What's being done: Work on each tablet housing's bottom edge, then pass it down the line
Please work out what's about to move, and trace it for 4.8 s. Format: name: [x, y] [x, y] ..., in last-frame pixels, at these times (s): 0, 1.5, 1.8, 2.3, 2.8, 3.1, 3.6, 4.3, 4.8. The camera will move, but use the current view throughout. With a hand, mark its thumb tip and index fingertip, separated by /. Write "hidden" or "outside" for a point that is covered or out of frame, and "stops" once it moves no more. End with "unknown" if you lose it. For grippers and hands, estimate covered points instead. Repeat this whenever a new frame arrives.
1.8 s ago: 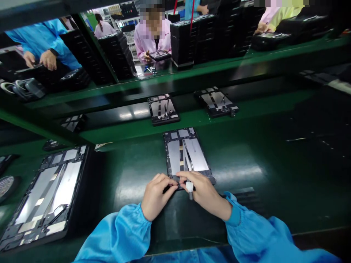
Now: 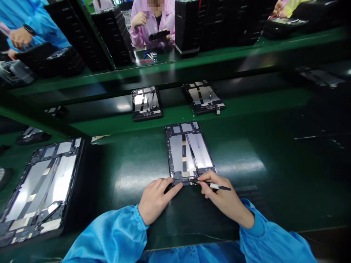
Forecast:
black tweezers with white wrap: [213, 186] [200, 199] [199, 164] [194, 163] [193, 163] [194, 163] [206, 167] stops
left hand: [171, 190]/[181, 183] [178, 225]/[190, 224] [173, 196]/[179, 192] [172, 190]/[177, 187] [172, 190]/[178, 186] [171, 191]/[179, 186] [170, 190]/[180, 185] [171, 190]/[182, 184] [172, 189]/[182, 183]
right hand: [200, 182]/[199, 183] [190, 201]/[193, 207] [187, 170]/[192, 172] [182, 168]/[187, 171] [181, 169]/[185, 170] [181, 169]/[184, 170] [194, 169]/[197, 174] stops

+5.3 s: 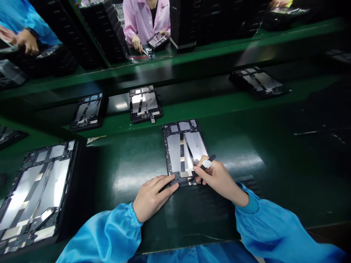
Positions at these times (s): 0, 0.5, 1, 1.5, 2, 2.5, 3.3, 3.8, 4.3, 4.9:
black tweezers with white wrap: [205, 165] [217, 169] [198, 164] [199, 206] [218, 181] [196, 192] [189, 187] [190, 187] [213, 193] [216, 191]
open black tablet housing: [185, 151] [184, 104] [169, 99] stops
open black tablet housing: [145, 104] [145, 104] [135, 102] [153, 125] [185, 164] [187, 162] [192, 159] [190, 157] [185, 160] [184, 159]
left hand: [173, 193]/[178, 186] [183, 123]/[182, 118] [121, 106]/[117, 106] unknown
right hand: [192, 168]/[196, 172] [206, 165]/[200, 162] [189, 161]/[182, 156] [195, 211]/[184, 207] [209, 186]/[210, 164] [190, 189]/[181, 185] [189, 189]/[175, 180] [187, 186]/[176, 179] [199, 188]/[195, 186] [201, 186]/[199, 189]

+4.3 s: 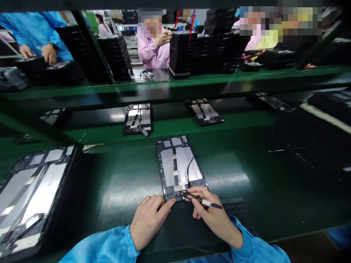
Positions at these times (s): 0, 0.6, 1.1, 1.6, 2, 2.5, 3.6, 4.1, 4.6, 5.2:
black tweezers with white wrap: [204, 202] [207, 200] [197, 208] [203, 197] [207, 208] [193, 191] [182, 164] [179, 165] [179, 165] [191, 171]
open black tablet housing: [179, 167] [178, 166] [182, 165] [185, 170] [180, 167] [180, 167] [174, 157] stops
left hand: [168, 208]/[174, 200] [167, 208]/[174, 200] [164, 209]/[172, 201] [173, 226]/[181, 217] [172, 233]/[178, 220] [172, 237]/[177, 219] [163, 198]/[167, 192] [162, 197]/[167, 191] stops
right hand: [191, 197]/[187, 195] [193, 196]/[191, 199] [185, 207]/[179, 205] [189, 197]/[187, 198] [193, 208]/[194, 214] [182, 192]/[182, 194] [170, 171]/[177, 172] [166, 172]/[174, 173] [166, 172]/[173, 173] [183, 173]/[185, 177]

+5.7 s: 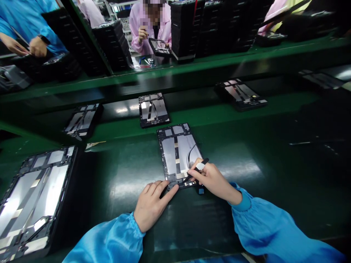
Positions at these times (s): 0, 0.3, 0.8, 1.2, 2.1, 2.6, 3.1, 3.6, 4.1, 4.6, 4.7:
black tweezers with white wrap: [199, 168] [198, 168] [209, 166] [204, 160] [218, 150] [220, 183] [198, 198] [193, 194] [190, 195] stops
open black tablet housing: [180, 155] [181, 154] [182, 154] [176, 102] [164, 106] stops
open black tablet housing: [154, 110] [154, 110] [154, 110] [154, 110] [162, 158] [188, 168] [185, 163] [186, 161] stops
left hand: [167, 194]/[177, 186] [170, 194]/[180, 185] [183, 188]/[184, 175] [174, 117]/[172, 112] [144, 159]/[142, 157] [165, 198]/[166, 180] [175, 193]/[176, 190] [178, 194]/[178, 188] [176, 196]/[177, 199] [167, 204]/[176, 196] [166, 204]/[177, 196]
right hand: [188, 170]/[191, 175] [188, 170]/[192, 176] [198, 162]/[202, 167] [197, 157]/[190, 157] [211, 145]/[202, 138] [211, 193]/[207, 169] [189, 194]/[180, 186] [183, 192]/[177, 184] [184, 194]/[174, 185] stops

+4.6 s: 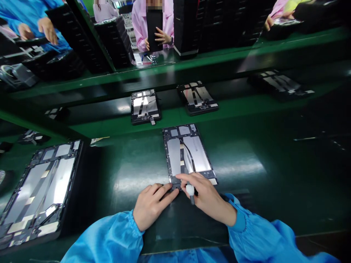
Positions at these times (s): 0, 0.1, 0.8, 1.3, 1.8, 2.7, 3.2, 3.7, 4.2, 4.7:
black tweezers with white wrap: [190, 190] [190, 190] [206, 196] [206, 198] [207, 193] [191, 164] [189, 165] [188, 166] [204, 169] [203, 171]
left hand: [168, 196]/[177, 189] [168, 196]/[178, 189] [170, 195]/[179, 188] [168, 195]/[178, 190] [175, 214]/[185, 210] [172, 197]/[176, 192] [170, 196]/[175, 191] [170, 195]/[176, 191] [169, 195]/[178, 190] [169, 196]/[180, 189]
right hand: [187, 187]/[175, 178] [187, 187]/[174, 178] [194, 193]/[188, 192] [195, 196]/[188, 192] [192, 195]/[191, 197] [179, 172]/[186, 172] [176, 173]/[183, 175] [176, 173]/[183, 175] [191, 170]/[194, 176] [191, 173]/[195, 178]

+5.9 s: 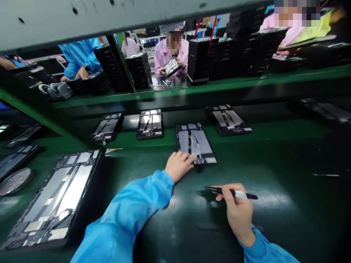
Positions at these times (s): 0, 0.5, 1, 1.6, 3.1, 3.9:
black tweezers with white wrap: [233, 193] [215, 185] [230, 187] [238, 205] [198, 219] [222, 219]
open black tablet housing: [195, 144] [181, 121] stops
open black tablet housing: [150, 123] [147, 122] [159, 150] [196, 180] [197, 177] [195, 177]
left hand: [194, 165]/[194, 158] [138, 123]/[133, 122] [145, 154]/[143, 155] [175, 199]/[178, 185] [177, 221]/[185, 214] [182, 222]/[188, 213]
right hand: [223, 186]/[222, 194] [207, 181]/[203, 180] [219, 177]/[209, 169] [227, 200]/[224, 186] [198, 213]/[183, 201] [208, 213]/[198, 205]

